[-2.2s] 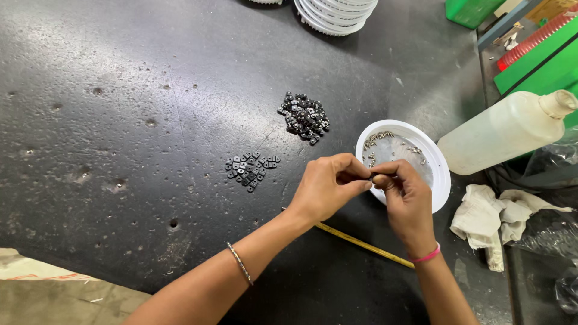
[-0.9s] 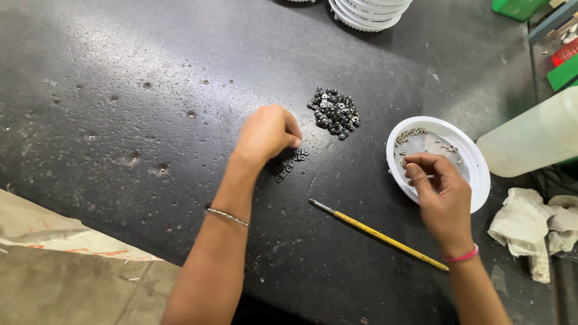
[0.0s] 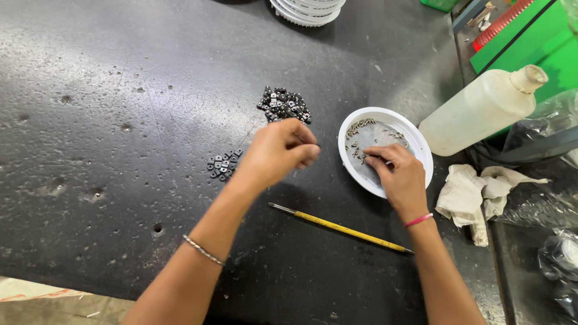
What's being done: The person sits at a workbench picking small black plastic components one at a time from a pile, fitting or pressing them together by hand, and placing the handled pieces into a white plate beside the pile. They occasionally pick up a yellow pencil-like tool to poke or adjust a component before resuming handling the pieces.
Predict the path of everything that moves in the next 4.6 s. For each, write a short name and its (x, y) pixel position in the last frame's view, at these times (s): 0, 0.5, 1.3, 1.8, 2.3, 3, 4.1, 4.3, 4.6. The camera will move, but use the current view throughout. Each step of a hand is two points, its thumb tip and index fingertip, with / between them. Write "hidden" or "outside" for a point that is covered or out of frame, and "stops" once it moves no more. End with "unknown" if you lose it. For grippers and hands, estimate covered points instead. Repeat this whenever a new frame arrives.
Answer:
small black plastic piece: (318, 146) (339, 164) (336, 164) (342, 164) (346, 168) (352, 162) (331, 131) (332, 136) (336, 145)
left hand: (314, 150)/(310, 144) (332, 169)/(335, 159) (332, 169)/(332, 161) (336, 169)/(334, 165) (341, 172)/(340, 163) (347, 168)/(347, 159) (329, 138)/(336, 130) (329, 142)/(333, 136) (333, 150)/(335, 147)
right hand: (368, 159)/(366, 151) (367, 160)/(368, 149) (366, 156)/(363, 149) (349, 169)/(349, 163) (353, 172)/(350, 163) (357, 163)/(355, 157) (357, 162)/(360, 158) (370, 155)/(371, 153) (377, 149)/(371, 141)

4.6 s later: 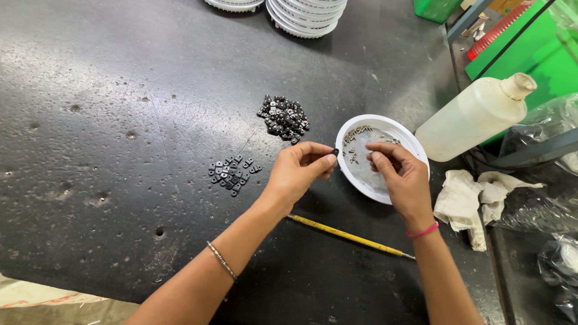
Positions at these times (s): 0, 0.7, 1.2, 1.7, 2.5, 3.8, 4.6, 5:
small black plastic piece: (335, 152) (348, 165) (349, 169) (349, 171) hidden hidden hidden hidden
small black plastic piece: hidden hidden hidden hidden hidden (330, 160) (343, 169) (348, 171)
left hand: (332, 157)/(334, 154) (341, 169)/(341, 167) (345, 174)/(343, 172) (344, 177)/(343, 170) (247, 128)/(244, 122) (329, 167)/(329, 157) (339, 174)/(336, 172) (342, 174)/(341, 168)
right hand: (375, 156)/(369, 148) (352, 173)/(356, 167) (353, 174)/(357, 166) (354, 175)/(353, 168) (361, 161)/(357, 154) (360, 161)/(363, 157) (350, 171)/(350, 166) (353, 173)/(353, 165)

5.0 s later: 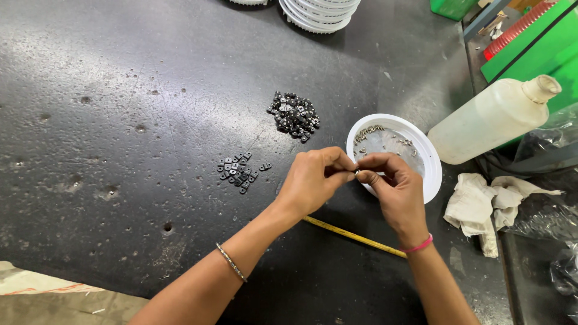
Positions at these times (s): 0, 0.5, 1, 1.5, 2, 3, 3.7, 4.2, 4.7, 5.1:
small black plastic piece: (357, 171) (357, 171) (352, 152) (349, 148) (347, 149) (351, 162) (358, 170) hidden hidden hidden
left hand: (351, 173)/(350, 167) (353, 175)/(353, 168) (348, 153)/(343, 149) (355, 155)/(350, 150) (353, 155)/(347, 151) (349, 168)/(343, 162) (354, 175)/(351, 168) (315, 138)/(313, 131) (283, 130)/(301, 111) (237, 115)/(239, 106)
right hand: (362, 173)/(362, 164) (362, 172)/(359, 166) (402, 153)/(399, 141) (384, 166)/(378, 157) (379, 175)/(374, 165) (357, 167)/(361, 161) (371, 172)/(363, 165) (356, 166)/(358, 154) (362, 163)/(361, 155) (373, 159)/(373, 151)

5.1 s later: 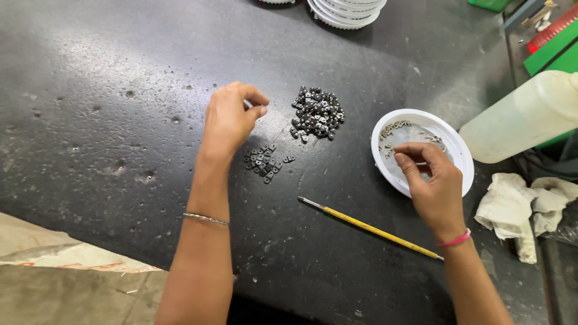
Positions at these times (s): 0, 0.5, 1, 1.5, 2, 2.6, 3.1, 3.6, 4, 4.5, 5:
small black plastic piece: (289, 159) (293, 162) (316, 133) (337, 137) (359, 152) (369, 158) (379, 162) (378, 146) (366, 141) (366, 146) (376, 156)
left hand: (263, 111)/(265, 102) (289, 165)/(284, 157) (315, 137)/(307, 130) (336, 144)/(332, 132) (358, 158)/(356, 148) (364, 165)/(359, 158) (375, 168)/(371, 162) (373, 153)/(371, 147) (360, 143)/(357, 139) (365, 153)/(373, 142) (371, 162)/(367, 158)
right hand: (399, 155)/(399, 148) (430, 146)/(429, 140) (395, 157)/(391, 147) (390, 162)/(390, 153) (391, 157)/(393, 155) (373, 162)/(378, 156) (388, 162)/(383, 156) (406, 151)/(402, 141) (389, 163)/(383, 154) (394, 153)/(395, 149) (386, 162)/(386, 156)

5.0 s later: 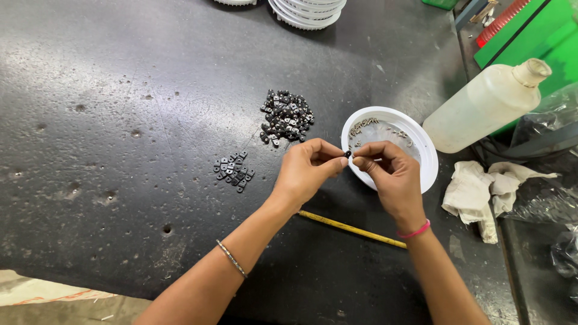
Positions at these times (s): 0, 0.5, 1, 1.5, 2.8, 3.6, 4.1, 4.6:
small black plastic piece: (348, 154) (351, 160) (355, 166) hidden hidden hidden hidden hidden
small pile of flat black plastic pieces: (234, 171) (234, 171) (234, 171) (234, 171) (227, 171) (277, 174) stops
left hand: (344, 161)/(340, 157) (347, 166)/(344, 161) (349, 170)/(349, 162) (251, 107)/(248, 98) (243, 91)/(240, 89) (259, 105)/(258, 102) (251, 188)/(244, 171) (249, 187)/(246, 179)
right hand: (358, 160)/(358, 154) (357, 163)/(359, 157) (364, 168)/(360, 159) (320, 124)/(314, 115) (227, 176)/(227, 149) (309, 171)/(307, 164) (350, 169)/(348, 160) (390, 146)/(389, 138)

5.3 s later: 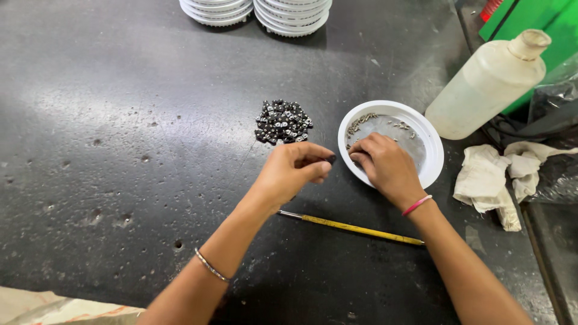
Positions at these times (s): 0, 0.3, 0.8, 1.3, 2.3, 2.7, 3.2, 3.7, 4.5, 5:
small black plastic piece: (331, 159) (331, 164) (341, 172) (345, 172) (343, 173) (342, 171) (344, 175) (350, 180) (330, 164) (322, 154)
left hand: (326, 166)/(330, 156) (328, 172)/(328, 165) (337, 179)/(336, 175) (342, 180)/(341, 173) (340, 182)/(339, 174) (337, 179)/(336, 172) (339, 181)/(338, 173) (342, 187)/(343, 180) (325, 164)/(325, 161) (321, 157)/(330, 156)
right hand: (353, 156)/(353, 154) (360, 155)/(356, 152) (363, 164)/(358, 157) (369, 159)/(368, 151) (369, 163)/(367, 158) (354, 176)/(356, 167) (351, 177)/(356, 171) (363, 181)/(356, 174) (376, 160)/(375, 152) (375, 158)/(377, 155)

